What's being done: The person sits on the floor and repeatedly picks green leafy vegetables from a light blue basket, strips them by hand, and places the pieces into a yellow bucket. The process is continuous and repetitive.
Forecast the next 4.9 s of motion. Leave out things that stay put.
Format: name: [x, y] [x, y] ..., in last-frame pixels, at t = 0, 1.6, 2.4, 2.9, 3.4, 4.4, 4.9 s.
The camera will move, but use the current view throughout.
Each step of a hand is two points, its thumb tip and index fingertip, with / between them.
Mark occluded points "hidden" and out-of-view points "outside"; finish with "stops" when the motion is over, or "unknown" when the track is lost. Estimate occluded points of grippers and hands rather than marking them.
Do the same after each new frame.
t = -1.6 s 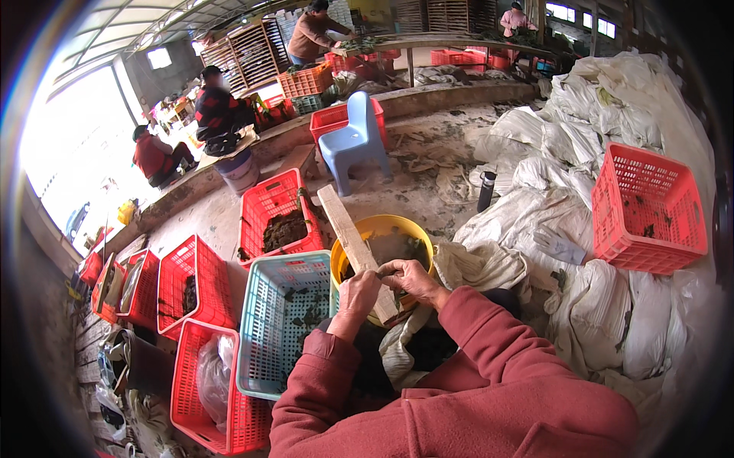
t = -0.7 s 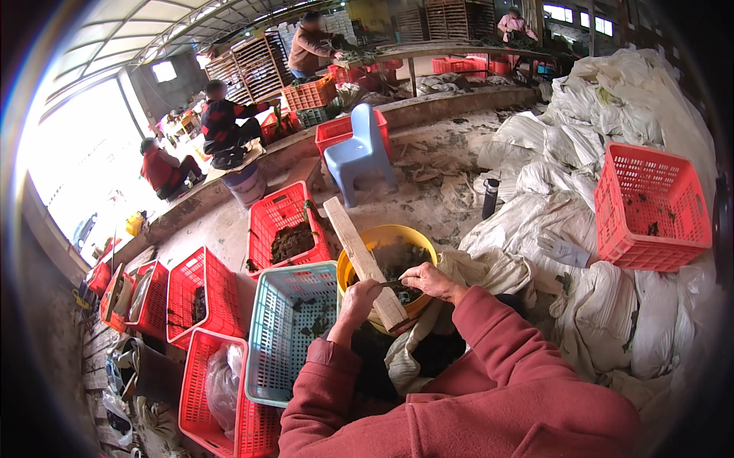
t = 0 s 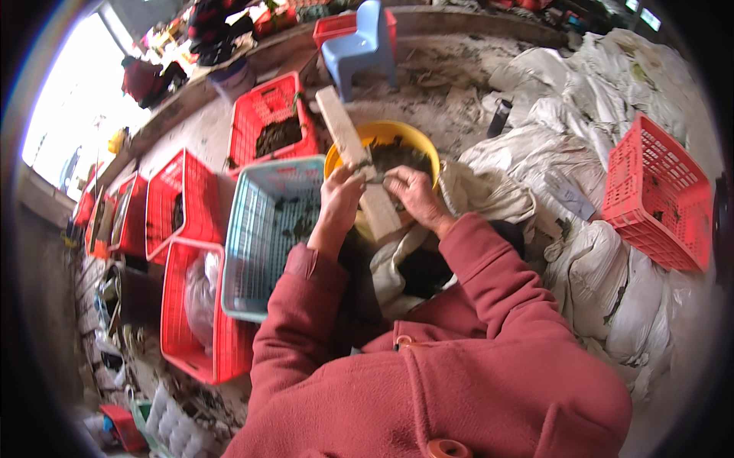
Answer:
narrow dark green leaf strip: [375, 177] [369, 158] [369, 154] [407, 143] [373, 162] [434, 171] [433, 171]
left hand: [363, 176]/[363, 163] [363, 160]/[363, 159] [363, 158]/[363, 155] [325, 148]/[325, 143] [368, 164]/[370, 149] [324, 291]/[322, 281] [292, 291]/[293, 286]
right hand: [388, 183]/[386, 179] [377, 152]/[374, 149] [376, 154]/[376, 148] [403, 143]/[406, 138] [384, 160]/[367, 155] [438, 173]/[432, 169] [437, 172]/[431, 168]

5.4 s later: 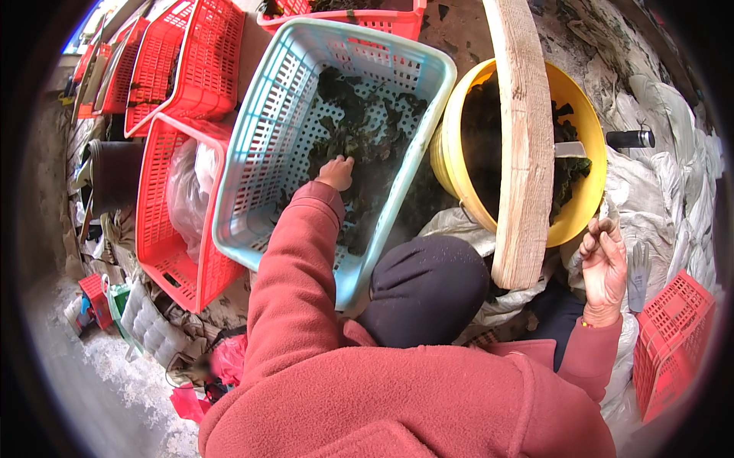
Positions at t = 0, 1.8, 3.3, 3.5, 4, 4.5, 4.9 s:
broad green leaf: hidden [626, 210] [596, 233] [570, 259] [594, 249] [594, 250] [596, 232]
left hand: [348, 169]/[352, 160] [603, 210]/[606, 185] [593, 204]/[590, 206] [592, 205]/[586, 199] [593, 256]/[598, 244] [606, 225]/[596, 196] [595, 230]/[601, 214]
right hand: [605, 236]/[600, 223] [640, 214]/[631, 170] [623, 236]/[619, 219] [603, 242]/[595, 223] [629, 234]/[621, 218] [636, 231]/[628, 217] [608, 245]/[608, 214]

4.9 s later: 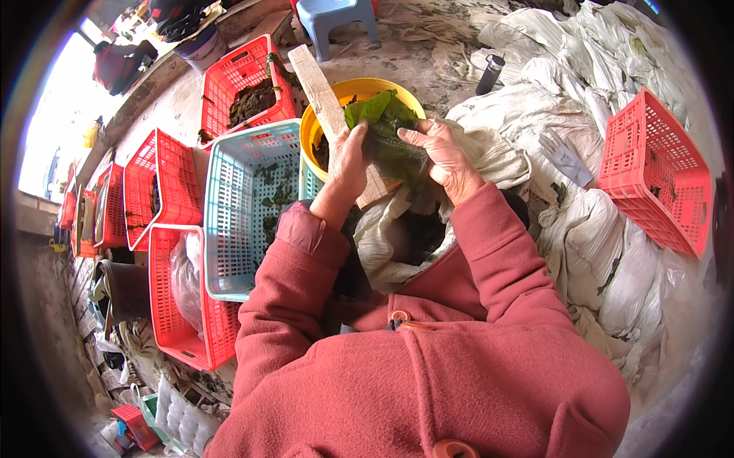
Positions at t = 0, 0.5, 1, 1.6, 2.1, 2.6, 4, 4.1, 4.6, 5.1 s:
broad green leaf: [387, 132] [368, 130] [351, 123] [355, 132] [315, 164] [399, 125] [388, 146] [381, 143] [373, 152] [383, 139]
left hand: [373, 129]/[382, 121] [345, 122]/[352, 117] [329, 109]/[332, 113] [272, 123]/[272, 133] [298, 132]/[293, 134] [375, 134]/[375, 123] [367, 147]/[373, 140] [354, 140]/[360, 132] [362, 146]/[363, 128] [380, 157]/[380, 129]
right hand: [401, 130]/[395, 118] [378, 118]/[374, 115] [366, 105]/[364, 106] [430, 92]/[428, 93] [511, 83]/[506, 81] [438, 105]/[432, 89] [412, 150]/[408, 150] [401, 150]/[397, 148] [395, 156]/[392, 159] [386, 131]/[385, 129]

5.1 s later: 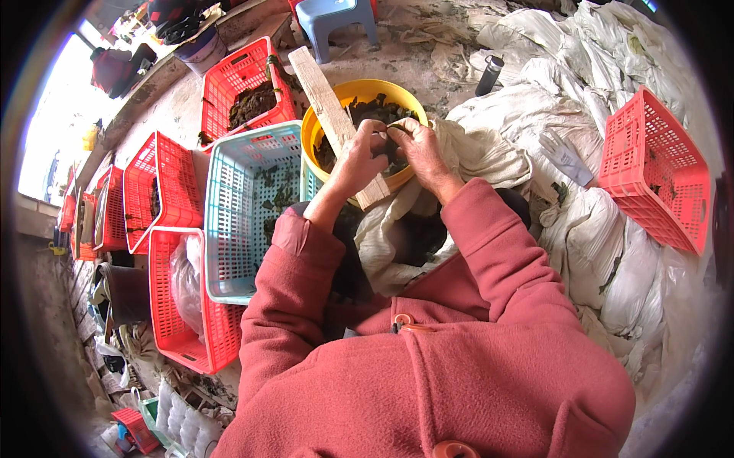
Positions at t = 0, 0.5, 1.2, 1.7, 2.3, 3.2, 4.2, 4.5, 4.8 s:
broad green leaf: [385, 140] [384, 147] [384, 150] [391, 152] [396, 153] [366, 140] [378, 139] stops
left hand: [382, 158]/[382, 129] [380, 146]/[376, 130] [377, 151]/[378, 137] [379, 147]/[387, 137] [396, 156]/[398, 142] [346, 125]/[345, 106] [375, 145]/[377, 131] [375, 148]/[372, 137] [371, 144]/[370, 132]
right hand: [388, 132]/[387, 130] [386, 137]/[386, 134] [396, 143]/[392, 139] [396, 143]/[393, 135] [391, 156]/[389, 159] [384, 143]/[379, 139] [380, 130]/[383, 133] [380, 136]/[379, 141] [387, 137]/[380, 136]

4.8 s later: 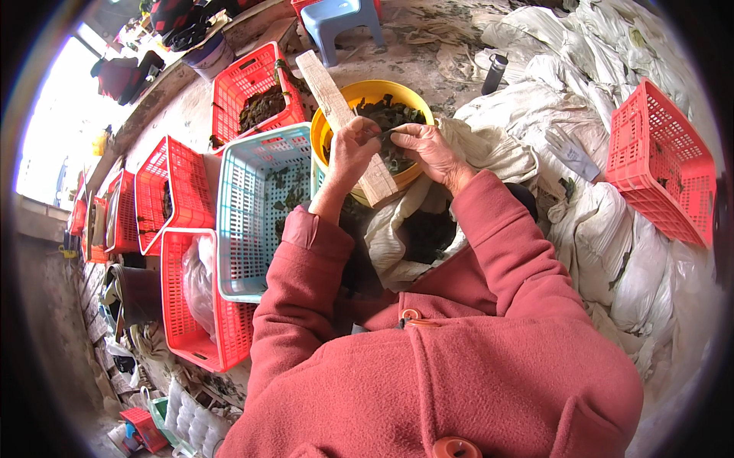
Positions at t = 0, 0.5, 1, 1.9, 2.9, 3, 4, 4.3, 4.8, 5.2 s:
broad green leaf: [385, 137] [389, 140] [380, 135] [334, 113] [312, 126] [315, 124] [378, 129] [372, 132] [395, 127] [388, 130]
left hand: [379, 142]/[377, 131] [382, 141]/[384, 131] [375, 136]/[372, 115] [329, 116]/[331, 109] [314, 129]/[311, 127] [317, 124]/[312, 121] [314, 119]/[318, 101] [339, 119]/[358, 103] [376, 115]/[385, 115] [373, 109]/[378, 105]
right hand: [393, 135]/[387, 135] [396, 134]/[391, 130] [392, 138]/[389, 143] [366, 116]/[359, 113] [372, 105]/[367, 95] [365, 110]/[359, 97] [404, 147]/[399, 137] [389, 138]/[384, 123] [399, 113]/[399, 107] [402, 127]/[393, 102]

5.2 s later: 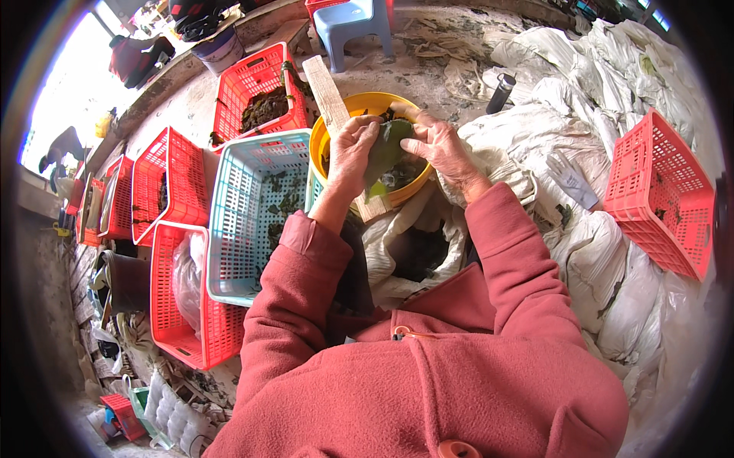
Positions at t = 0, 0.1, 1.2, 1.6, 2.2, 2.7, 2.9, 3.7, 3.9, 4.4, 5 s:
broad green leaf: [388, 147] [389, 153] [385, 139] [376, 146] [361, 153] [370, 149] [368, 152] [377, 149] [376, 150] [365, 153] [364, 162]
left hand: [374, 124]/[380, 120] [379, 128]/[381, 120] [364, 147]/[366, 141] [349, 150]/[349, 147] [350, 147]/[351, 136] [373, 165]/[369, 137] [362, 158]/[360, 136] [370, 159]/[371, 143] [372, 159]/[375, 142] [351, 147]/[347, 144] [361, 143]/[375, 149]
right hand: [401, 145]/[395, 118] [402, 148]/[393, 127] [416, 125]/[404, 125] [404, 143]/[400, 142] [381, 162]/[374, 157] [371, 147]/[374, 144] [372, 144]/[374, 143] [384, 149]/[384, 138] [382, 148]/[382, 135] [378, 167]/[371, 155] [368, 159]/[361, 160]

